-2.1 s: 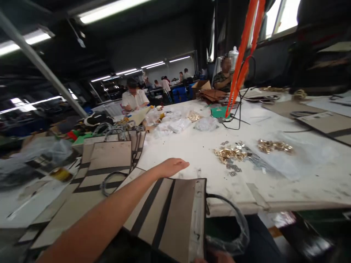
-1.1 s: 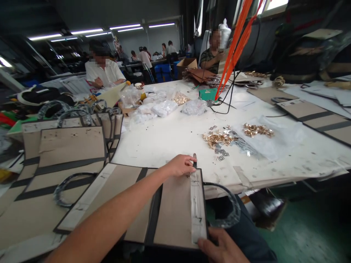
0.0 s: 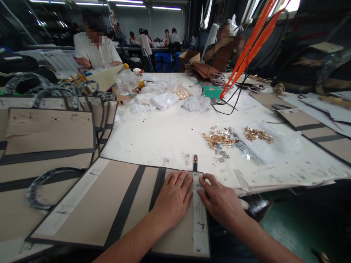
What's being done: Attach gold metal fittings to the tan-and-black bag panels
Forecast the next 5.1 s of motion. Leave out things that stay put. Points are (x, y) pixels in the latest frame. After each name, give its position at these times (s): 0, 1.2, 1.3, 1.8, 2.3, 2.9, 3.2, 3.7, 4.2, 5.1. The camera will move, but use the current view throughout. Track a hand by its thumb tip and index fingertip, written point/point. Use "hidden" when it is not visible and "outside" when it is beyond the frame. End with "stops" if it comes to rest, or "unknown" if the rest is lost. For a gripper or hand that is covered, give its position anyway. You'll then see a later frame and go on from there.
small hand tool with pale handle: (244, 205) hidden hidden hidden (268, 184) (226, 206) (225, 206) hidden hidden (240, 177)
oblong silver backing plate: hidden hidden hidden (248, 156) (238, 163) (194, 181) (193, 181) (194, 180) (194, 181) (196, 183)
left hand: (191, 192)/(193, 177) (192, 193)/(195, 176) (191, 193)/(195, 175) (191, 193)/(194, 175) (192, 195)/(195, 176) (193, 197)/(194, 177) (193, 197)/(194, 178) (192, 196)/(194, 177) (192, 196)/(194, 177) (196, 199)/(194, 177)
right hand: (202, 190)/(198, 180) (204, 182)/(201, 179) (215, 172)/(211, 168) (249, 157)/(246, 154) (240, 161)/(241, 163) (199, 182)/(203, 186) (199, 181)/(202, 185) (199, 180)/(201, 183) (201, 173)/(201, 173) (224, 163)/(224, 163)

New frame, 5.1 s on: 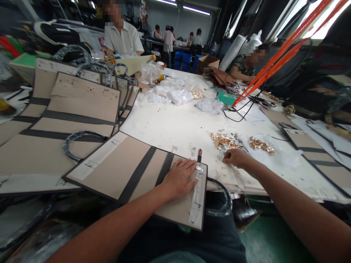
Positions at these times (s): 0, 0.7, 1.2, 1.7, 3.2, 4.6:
small hand tool with pale handle: (238, 175) (216, 186) hidden hidden hidden (211, 158)
square metal washer: (224, 157) (202, 185) (197, 190) stops
left hand: (198, 182)/(198, 165) (198, 195)/(200, 166) (198, 195)/(200, 165) (197, 190)/(200, 166) (198, 195)/(201, 165) (197, 195)/(200, 164)
right hand: (226, 161)/(226, 161) (203, 184)/(201, 181) (201, 191)/(195, 188) (200, 192)/(194, 193) (201, 188)/(199, 191) (212, 142)/(214, 160)

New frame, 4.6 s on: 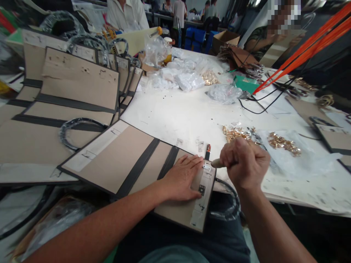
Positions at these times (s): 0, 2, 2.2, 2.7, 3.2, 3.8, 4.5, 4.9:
small hand tool with pale handle: (224, 162) (221, 167) (232, 175) (230, 186) (226, 187) (205, 181) (248, 217) (253, 252)
left hand: (201, 198)/(207, 163) (185, 232)/(201, 208) (183, 233)/(200, 201) (190, 228)/(206, 197) (191, 226)/(205, 195) (191, 226)/(202, 197) (192, 231)/(201, 198) (181, 206)/(190, 186)
right hand: (227, 142)/(227, 164) (213, 160)/(215, 177) (227, 157)/(226, 174) (236, 167)/(235, 181) (243, 170)/(239, 184) (196, 168)/(206, 186) (234, 202)/(238, 222) (240, 242)/(224, 234)

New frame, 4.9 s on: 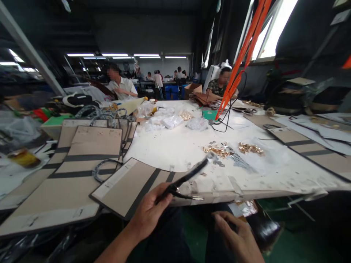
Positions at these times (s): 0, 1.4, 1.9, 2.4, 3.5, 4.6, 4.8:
tan-and-black bag panel with handles: (149, 190) (186, 158) (202, 179) (212, 193) (230, 202) (232, 213) (233, 210)
small hand tool with pale handle: (229, 224) hidden hidden hidden (194, 187) (208, 190) (208, 191)
left hand: (172, 195)/(177, 185) (178, 221)/(154, 153) unknown

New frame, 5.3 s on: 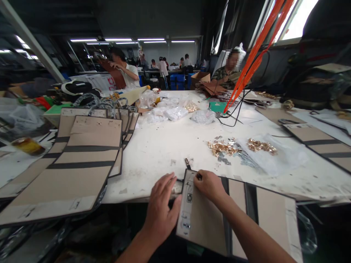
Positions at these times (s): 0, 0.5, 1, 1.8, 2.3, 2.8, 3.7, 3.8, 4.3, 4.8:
tan-and-black bag panel with handles: (237, 218) (237, 215) (237, 214) (236, 206) (234, 205) (235, 212) (232, 212) (231, 213) (229, 218) (231, 218)
small hand tool with pale handle: (201, 178) (201, 178) (202, 180) (214, 199) (212, 198) (213, 184) (257, 181) (265, 180) (217, 202) hidden
oblong silver backing plate: hidden hidden hidden hidden hidden hidden (244, 161) (240, 160) (191, 180) (190, 181)
left hand: (177, 195)/(177, 180) (187, 179)/(190, 174) (188, 180)/(190, 177) (187, 190)/(191, 178) (186, 189)/(191, 178) (185, 189)/(190, 177) (186, 189)/(191, 177) (186, 190)/(191, 178) stops
right hand: (197, 178)/(197, 181) (197, 178)/(198, 182) (198, 179)/(199, 183) (198, 188)/(195, 185) (197, 190)/(194, 187) (206, 179)/(203, 178) (244, 159)/(249, 161) (241, 159)/(244, 162) (194, 179)/(194, 181) (195, 181)/(195, 182)

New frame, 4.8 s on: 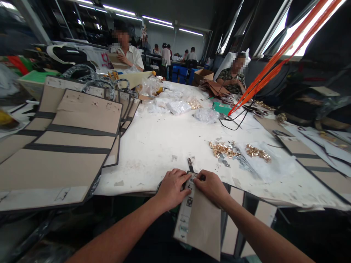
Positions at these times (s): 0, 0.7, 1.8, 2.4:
tan-and-black bag panel with handles: (233, 219) (236, 219) (231, 210) (229, 207)
small hand tool with pale handle: hidden hidden (208, 168) (199, 169)
left hand: (188, 190)/(192, 176) (191, 178)/(189, 178) (193, 176)/(188, 176) (192, 175)/(186, 178)
right hand: (197, 180)/(197, 181) (198, 180)/(197, 182) (210, 153)/(212, 169) (196, 152)/(201, 170)

